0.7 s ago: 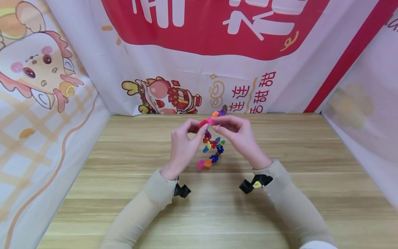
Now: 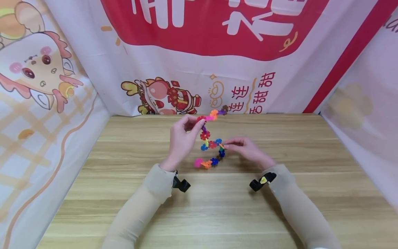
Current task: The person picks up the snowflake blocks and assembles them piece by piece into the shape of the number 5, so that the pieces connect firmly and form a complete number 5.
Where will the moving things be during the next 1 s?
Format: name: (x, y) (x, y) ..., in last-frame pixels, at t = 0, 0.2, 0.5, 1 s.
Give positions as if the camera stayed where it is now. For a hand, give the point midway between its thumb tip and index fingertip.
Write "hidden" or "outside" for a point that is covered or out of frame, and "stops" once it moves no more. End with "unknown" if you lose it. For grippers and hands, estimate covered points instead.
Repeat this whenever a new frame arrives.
right hand: (221, 145) (221, 147) (224, 150) (224, 154)

